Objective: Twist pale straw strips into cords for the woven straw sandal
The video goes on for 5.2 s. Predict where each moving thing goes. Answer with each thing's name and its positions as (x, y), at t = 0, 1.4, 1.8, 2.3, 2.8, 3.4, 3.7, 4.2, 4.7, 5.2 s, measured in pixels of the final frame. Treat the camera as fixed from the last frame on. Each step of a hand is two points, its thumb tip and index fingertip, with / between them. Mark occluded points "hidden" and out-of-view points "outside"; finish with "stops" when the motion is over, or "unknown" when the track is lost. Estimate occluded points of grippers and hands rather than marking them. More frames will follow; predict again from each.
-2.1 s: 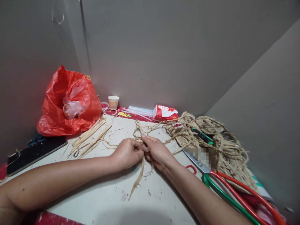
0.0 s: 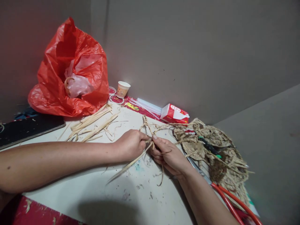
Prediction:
left hand: (143, 144)/(151, 152) (151, 142)/(145, 140) (149, 140)/(149, 140) (147, 141)/(147, 144) (148, 139)/(147, 147) (146, 140)/(150, 138) (147, 138)/(146, 137) (147, 139)/(146, 138) (145, 142)/(145, 144) (145, 145)/(148, 145)
right hand: (151, 135)/(158, 150) (150, 134)/(157, 150) (150, 140)/(158, 151) (147, 139)/(149, 150) (147, 140)/(147, 148) (149, 139)/(149, 147) (148, 139)/(148, 149) (147, 140)/(148, 150) unknown

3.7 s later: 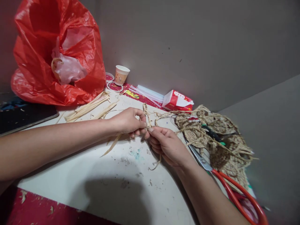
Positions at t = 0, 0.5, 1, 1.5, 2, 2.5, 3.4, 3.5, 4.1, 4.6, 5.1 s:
left hand: (147, 126)/(146, 126) (146, 128)/(146, 126) (144, 130)/(144, 132) (145, 134)/(148, 134) (147, 127)/(152, 124) (147, 131)/(149, 139) (146, 133)/(142, 136) (145, 133)/(141, 136) (147, 134)/(144, 136) (150, 132)/(147, 135) (151, 133)/(147, 137)

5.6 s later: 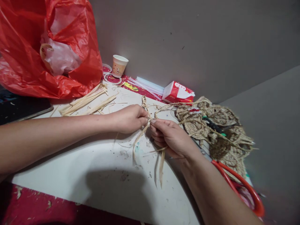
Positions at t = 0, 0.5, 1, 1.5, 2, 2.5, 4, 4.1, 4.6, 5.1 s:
twisted straw cord with loose ends: (149, 118) (146, 118) (149, 117) (148, 118) (148, 119) (147, 120) (153, 115) (152, 113) stops
left hand: (146, 123)/(144, 130) (139, 137)/(143, 135) (147, 116)/(151, 120) (148, 123)/(148, 130) (151, 125)/(148, 130) (147, 126)/(143, 129) (153, 121)/(146, 124) (151, 118)/(145, 123) (100, 79)/(96, 81) (108, 92)/(107, 91)
right hand: (148, 121)/(158, 133) (144, 125)/(153, 135) (150, 118)/(154, 128) (149, 123)/(152, 131) (147, 126)/(147, 133) (150, 127)/(157, 137) (152, 115)/(157, 127) (153, 115)/(158, 126) (151, 114)/(157, 127) (149, 115)/(155, 129)

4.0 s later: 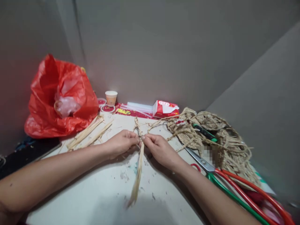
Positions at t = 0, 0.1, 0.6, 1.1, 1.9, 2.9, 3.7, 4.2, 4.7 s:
pale straw strip: (99, 134) (99, 134) (99, 134) (99, 134) (93, 146) (93, 149) (95, 146) (94, 163) (112, 172)
left hand: (142, 142)/(136, 146) (139, 140)/(135, 144) (97, 117)/(94, 119) (105, 123)/(104, 122) (111, 128)/(106, 124) (111, 138)/(107, 139) (108, 139)/(105, 140) (111, 145)/(111, 140) (122, 136)/(116, 139)

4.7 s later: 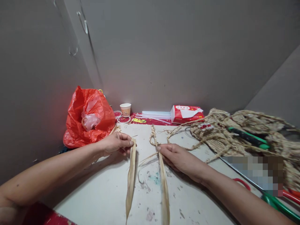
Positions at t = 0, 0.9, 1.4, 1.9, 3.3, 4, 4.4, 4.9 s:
pale straw strip: (131, 178) (148, 183) (148, 183) (139, 173) (131, 172) (134, 175) (135, 177) (135, 171)
left hand: (137, 144)/(134, 147) (158, 149)/(153, 149) (158, 150)/(154, 151) (150, 143)/(145, 143) (153, 154)/(154, 154) (156, 144)/(155, 149) (155, 147)/(155, 150) (158, 149)/(154, 152)
right hand: (155, 146)/(166, 158) (152, 146)/(159, 157) (152, 149)/(165, 157) (155, 148)/(165, 157) (155, 149)/(165, 158) (154, 147)/(164, 158) (154, 147)/(161, 157) (155, 146)/(166, 158)

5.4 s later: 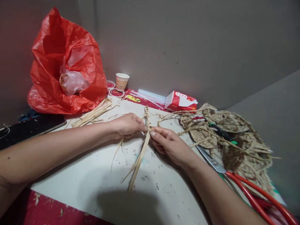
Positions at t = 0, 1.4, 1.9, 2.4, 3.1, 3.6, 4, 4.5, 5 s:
twisted straw cord with loose ends: (149, 126) (147, 130) (146, 128) (151, 129) (148, 131) (148, 132) (147, 133) (148, 133) (148, 130)
left hand: (150, 130)/(145, 132) (143, 134)/(144, 138) (143, 140)/(145, 143) (149, 145)/(152, 142) (149, 137)/(145, 140) (148, 139)/(145, 139) (146, 140)/(144, 141) (147, 139)/(145, 139) (151, 138)/(144, 139)
right hand: (149, 132)/(153, 141) (142, 136)/(151, 146) (144, 135)/(157, 146) (146, 132)/(158, 145) (147, 137)/(153, 145) (148, 141)/(158, 149) (151, 141)/(159, 150) (145, 144)/(147, 155) (140, 180)/(152, 196)

